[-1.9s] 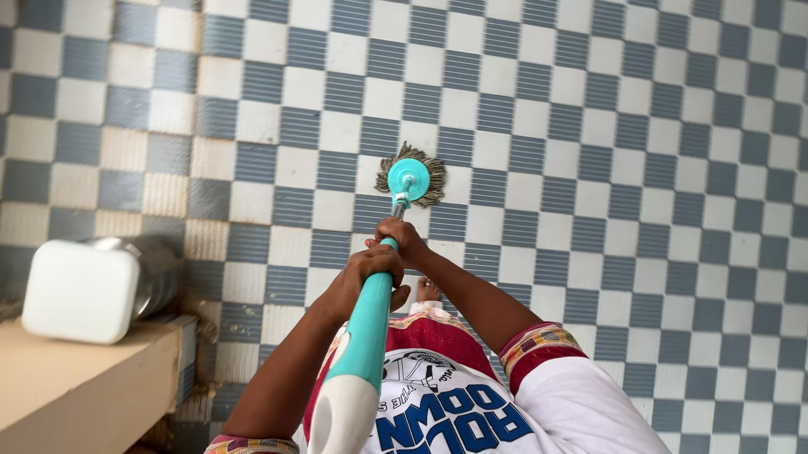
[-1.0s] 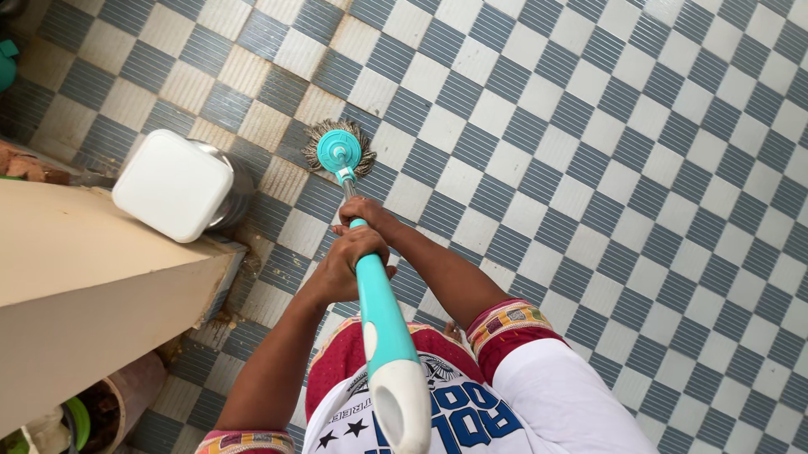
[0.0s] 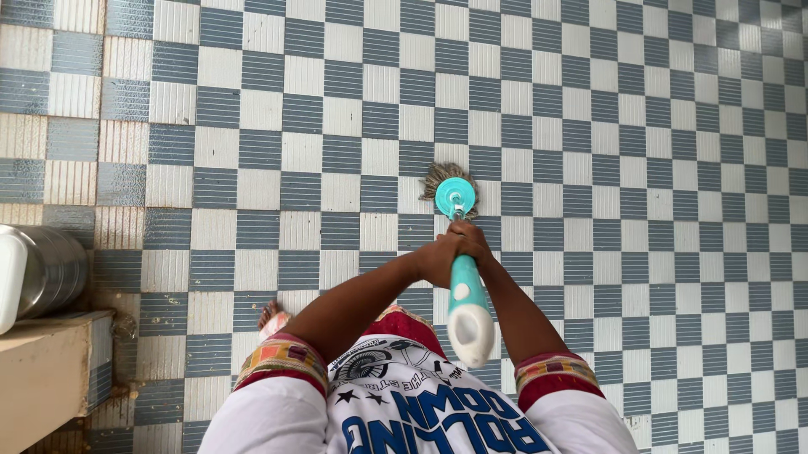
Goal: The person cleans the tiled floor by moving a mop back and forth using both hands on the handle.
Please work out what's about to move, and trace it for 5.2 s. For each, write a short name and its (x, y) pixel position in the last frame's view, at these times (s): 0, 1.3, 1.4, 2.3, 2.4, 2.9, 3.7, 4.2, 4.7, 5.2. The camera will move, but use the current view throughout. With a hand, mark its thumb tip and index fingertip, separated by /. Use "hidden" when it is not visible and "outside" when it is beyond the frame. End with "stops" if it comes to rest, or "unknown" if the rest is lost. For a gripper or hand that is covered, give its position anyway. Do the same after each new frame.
turquoise and white spin mop: (460, 237) (136, 300) (120, 308) (347, 298) (384, 299) (468, 317) (264, 343) (168, 370) (271, 364) (434, 366)
left hand: (469, 287)/(481, 267) (141, 337)/(117, 339) (131, 336)/(104, 339) (376, 358)/(371, 338) (408, 365)/(406, 343) (474, 384)/(486, 368) (254, 424)/(249, 413) (180, 441)/(165, 439) (298, 446)/(291, 424) (450, 444)/(454, 425)
right hand: (439, 240)/(450, 239) (150, 298)/(162, 289) (135, 311)/(148, 298) (329, 299)/(346, 292) (362, 299)/(378, 294) (446, 309)/(459, 311) (266, 328)/(280, 324) (173, 361)/(185, 349) (260, 359)/(274, 347) (414, 355)/(426, 350)

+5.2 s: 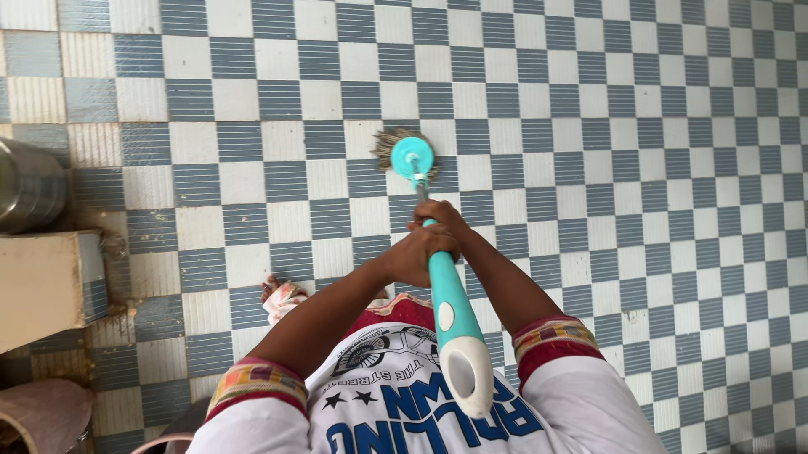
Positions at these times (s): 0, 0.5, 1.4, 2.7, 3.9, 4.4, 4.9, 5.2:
turquoise and white spin mop: (429, 224) (447, 238) (207, 282) (299, 192) (128, 45) (188, 12) (127, 6) outside
left hand: (449, 281)/(452, 262) (454, 296)/(463, 279) (229, 333)/(211, 327) (332, 177)/(316, 182) (207, 72)/(193, 61) (256, 34)/(239, 18) (197, 32)/(183, 22) (159, 21)/(140, 3)
right hand: (409, 229)/(422, 223) (429, 236)/(441, 236) (210, 284)/(220, 273) (368, 258)/(340, 216) (224, 104)/(198, 77) (304, 25)/(276, 2) (244, 12)/outside outside

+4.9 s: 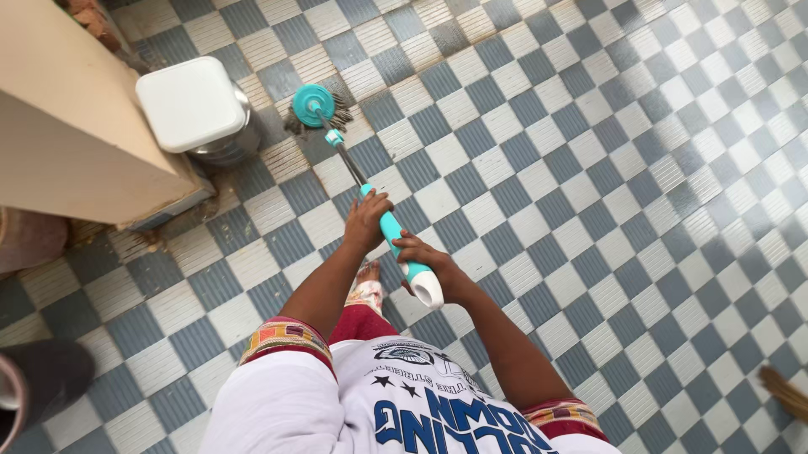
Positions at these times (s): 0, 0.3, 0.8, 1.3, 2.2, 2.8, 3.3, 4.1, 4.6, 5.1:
turquoise and white spin mop: (367, 192) (363, 147) (388, 124) (426, 97) (361, 106) (369, 108) (380, 127) (384, 124) (378, 120) (358, 103)
left hand: (388, 220)/(389, 210) (385, 184)/(389, 169) (426, 163)/(420, 150) (437, 110)/(427, 104) (384, 118)/(383, 117) (372, 143)/(344, 85) (421, 141)/(414, 129) (437, 137)/(425, 127) (428, 135)/(419, 125) (405, 126)/(393, 114)
right hand: (403, 289)/(398, 266) (405, 231)/(398, 206) (436, 199)/(440, 172) (452, 128)/(456, 94) (365, 129)/(367, 118) (355, 119)/(351, 104) (365, 152)/(369, 145) (372, 144)/(372, 136) (367, 143)/(367, 134) (345, 128)/(348, 121)

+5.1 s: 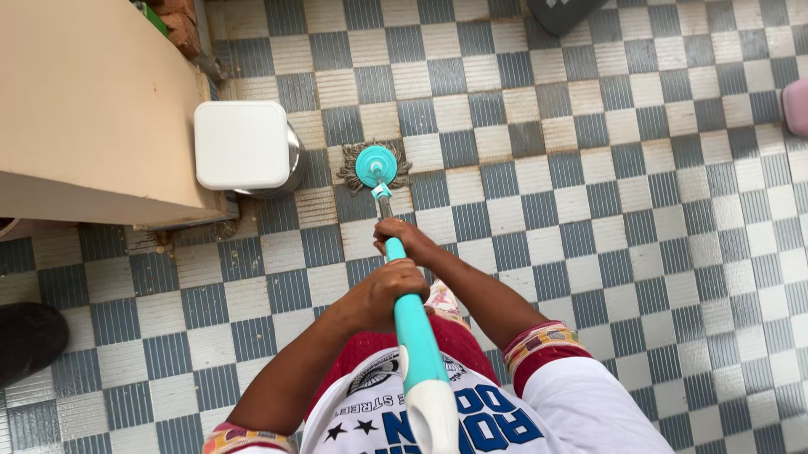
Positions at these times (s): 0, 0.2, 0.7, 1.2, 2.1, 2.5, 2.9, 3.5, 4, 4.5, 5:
turquoise and white spin mop: (394, 247) (387, 234) (453, 193) (530, 173) (405, 193) (419, 186) (482, 169) (613, 158) (618, 162) (527, 168) (514, 168)
left hand: (427, 318)/(419, 305) (428, 288)/(415, 279) (513, 241)/(502, 228) (553, 220)/(554, 208) (463, 243)/(462, 213) (460, 245)/(461, 228) (519, 224)/(525, 208) (651, 205)/(670, 189) (651, 214)/(662, 197) (572, 215)/(577, 200) (595, 213)/(582, 200)
right hand: (376, 246)/(382, 241) (368, 237)/(375, 232) (429, 209)/(434, 202) (505, 179)/(515, 175) (378, 201)/(383, 196) (405, 195)/(403, 189) (461, 176)/(463, 174) (581, 163)/(586, 158) (585, 162)/(591, 162) (494, 175)/(499, 169) (476, 187)/(485, 178)

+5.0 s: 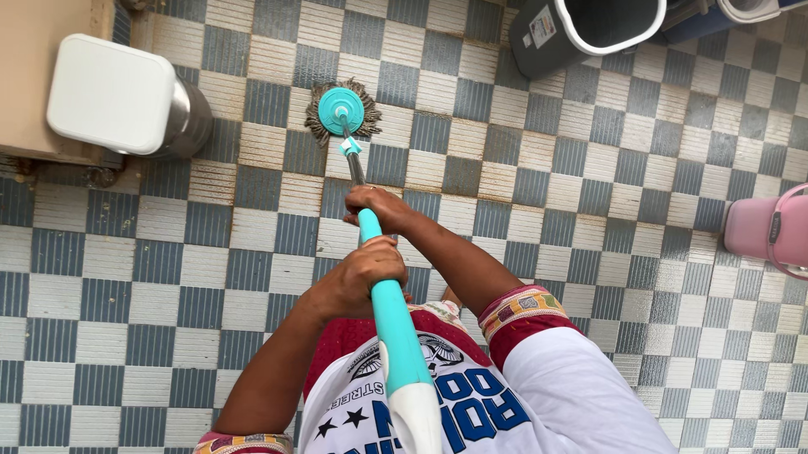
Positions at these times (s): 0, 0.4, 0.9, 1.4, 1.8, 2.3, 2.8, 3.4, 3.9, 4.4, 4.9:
turquoise and white spin mop: (369, 221) (488, 240) (586, 258) (530, 243) (474, 242) (580, 258) (665, 267) (620, 250) (640, 245) (744, 257) (769, 257)
left hand: (408, 306)/(397, 289) (538, 318)/(535, 303) (605, 326)/(614, 315) (538, 309)/(550, 301) (514, 317)/(518, 305) (641, 336)/(641, 321) (701, 333)/(709, 321) (637, 309)/(658, 302) (691, 326)/(702, 311) (805, 326)/outside (803, 307)/outside
right hand: (343, 222)/(356, 216) (454, 236)/(465, 232) (550, 248)/(563, 248) (496, 230)/(508, 232) (432, 239)/(445, 237) (530, 252)/(544, 249) (619, 257)/(629, 256) (576, 238)/(589, 241) (588, 243)/(594, 240) (684, 250)/(694, 250) (720, 248)/(732, 249)

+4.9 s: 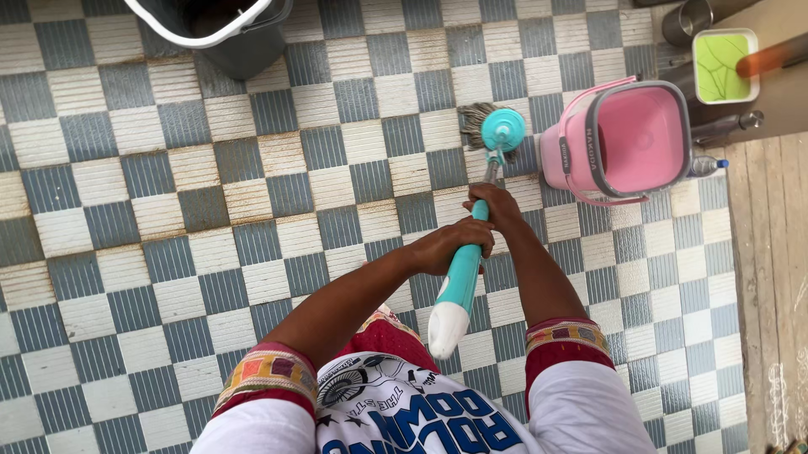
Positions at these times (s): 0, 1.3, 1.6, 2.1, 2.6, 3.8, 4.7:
turquoise and white spin mop: (480, 211) (348, 272) (424, 233) (519, 194) (474, 223) (348, 298) (475, 267)
left hand: (484, 272)/(488, 253) (338, 368)/(338, 352) (424, 322)/(431, 301) (525, 259)/(541, 241) (482, 301)/(483, 281) (364, 395)/(358, 376) (480, 339)/(482, 327)
right hand: (466, 206)/(478, 204) (339, 260)/(349, 260) (410, 226)/(418, 225) (495, 190)/(508, 191) (455, 215)/(468, 213) (335, 288)/(352, 281) (458, 254)/(472, 253)

